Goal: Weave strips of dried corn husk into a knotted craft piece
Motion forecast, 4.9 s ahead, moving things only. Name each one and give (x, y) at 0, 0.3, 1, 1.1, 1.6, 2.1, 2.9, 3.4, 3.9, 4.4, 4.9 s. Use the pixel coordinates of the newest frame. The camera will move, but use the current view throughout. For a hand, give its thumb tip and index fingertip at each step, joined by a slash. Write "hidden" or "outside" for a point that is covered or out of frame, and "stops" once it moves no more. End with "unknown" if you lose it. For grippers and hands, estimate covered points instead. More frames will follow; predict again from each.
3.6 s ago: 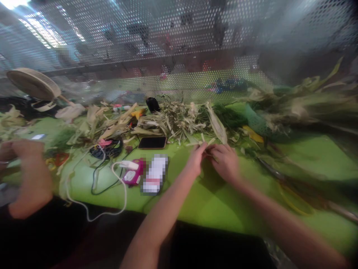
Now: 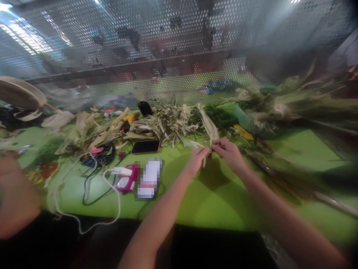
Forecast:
left hand: (209, 147)/(210, 155) (211, 149)/(209, 153) (206, 146)/(207, 147) (207, 146)/(207, 149) (203, 144)/(200, 149) (206, 146)/(204, 151) (212, 155)/(213, 153) (217, 156)/(215, 156) (209, 151)/(209, 147) (211, 155)/(211, 154) (211, 151)/(208, 158)
right hand: (211, 146)/(212, 147) (213, 145)/(214, 144) (205, 152)/(209, 155) (205, 152)/(210, 155) (206, 155)/(211, 158) (211, 148)/(213, 151) (212, 147)/(212, 147) (215, 145)/(217, 147) (211, 148)/(214, 150) (212, 147)/(214, 151) (213, 151)/(210, 147)

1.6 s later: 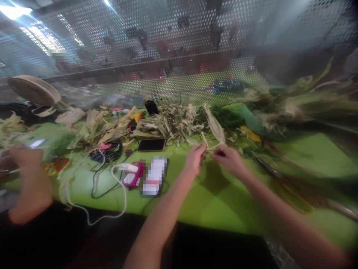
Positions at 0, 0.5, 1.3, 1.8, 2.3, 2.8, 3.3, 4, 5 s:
woven corn husk strips: (208, 148) (212, 148) (216, 150) (218, 150) (213, 148) (217, 150) (213, 153) (215, 149) (211, 147)
left hand: (208, 144)/(205, 149) (212, 146)/(209, 151) (218, 155)/(218, 153) (222, 157)/(220, 156) (214, 152)/(214, 147) (216, 155)/(216, 155) (216, 152)/(213, 158) (216, 151)/(214, 154) (211, 147)/(209, 151)
right hand: (211, 155)/(216, 158) (217, 148)/(219, 151) (217, 147)/(217, 147) (220, 145)/(222, 147) (217, 148)/(219, 150) (217, 147)/(220, 151) (218, 152)/(215, 148) (216, 146)/(218, 147) (217, 151)/(217, 152)

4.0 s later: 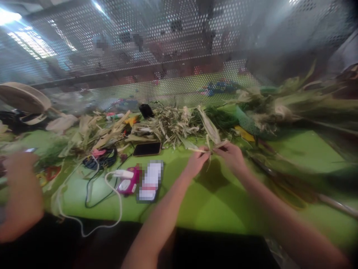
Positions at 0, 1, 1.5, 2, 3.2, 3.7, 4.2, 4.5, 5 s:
woven corn husk strips: (211, 150) (206, 149) (206, 149) (203, 144) (207, 149) (205, 150) (209, 151) stops
left hand: (211, 152)/(210, 156) (206, 149)/(205, 153) (206, 147)/(204, 151) (202, 145)/(202, 147) (209, 151)/(208, 155) (206, 150)/(206, 154) (208, 151)/(208, 154) stops

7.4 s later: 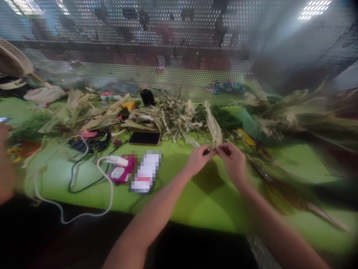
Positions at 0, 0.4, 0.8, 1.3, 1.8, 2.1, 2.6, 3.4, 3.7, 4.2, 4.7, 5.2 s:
woven corn husk strips: (213, 149) (210, 144) (210, 150) (215, 149) (214, 151) (214, 150) (211, 152) (210, 156) (210, 155) (211, 157) (213, 153) (214, 154)
left hand: (217, 151)/(215, 154) (208, 145)/(208, 149) (212, 152)/(211, 156) (219, 158)/(221, 155) (220, 155)/(219, 157) (216, 153)/(218, 155) (212, 156)/(210, 160) (212, 161)/(210, 161) (211, 160)/(210, 161) (212, 161)/(212, 162) (216, 158)/(216, 159) (217, 158)/(214, 162)
right hand: (218, 149)/(218, 149) (215, 148)/(213, 147) (214, 151)/(214, 151) (215, 151)/(218, 149) (215, 151)/(220, 152) (217, 150)/(220, 147) (215, 152)/(213, 152) (215, 155)/(212, 156) (216, 156)/(210, 156) (216, 158)/(209, 155) (216, 155)/(214, 152) (215, 153)/(218, 155)

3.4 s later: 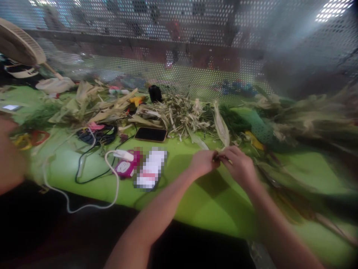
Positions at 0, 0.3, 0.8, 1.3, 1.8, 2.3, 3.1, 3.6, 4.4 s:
woven corn husk strips: (217, 157) (217, 156) (218, 158) (220, 154) (222, 155) (216, 149) (211, 148) (211, 147) (214, 147)
left hand: (218, 162)/(216, 162) (218, 162)/(216, 162) (218, 163)/(218, 164) (222, 160)/(223, 160) (224, 160)/(221, 164) (218, 150)/(217, 152) (213, 144)/(210, 147) (208, 141)/(215, 147) (214, 143)/(217, 146)
right hand: (223, 157)/(219, 158) (223, 157)/(217, 158) (223, 160)/(216, 156) (224, 157)/(222, 153) (223, 154)/(225, 157) (224, 153)/(227, 147) (212, 154)/(212, 153) (216, 153)/(213, 151) (216, 153)/(216, 154)

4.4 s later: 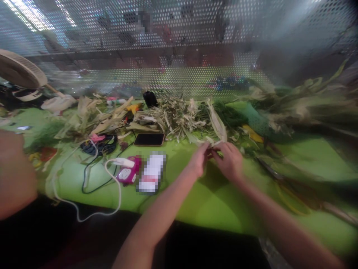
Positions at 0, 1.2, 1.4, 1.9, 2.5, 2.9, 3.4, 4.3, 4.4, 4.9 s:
woven corn husk strips: (211, 145) (210, 145) (210, 145) (210, 144) (208, 147) (213, 144) (217, 147) (214, 146) (214, 147) (218, 148)
right hand: (213, 150)/(213, 151) (222, 147)/(222, 150) (223, 146)/(225, 146) (212, 151)/(213, 152) (214, 156)/(214, 158) (217, 148)/(217, 148) (222, 144)/(224, 147) (224, 148)/(226, 153) (225, 148)/(227, 152) (220, 146)/(222, 149)

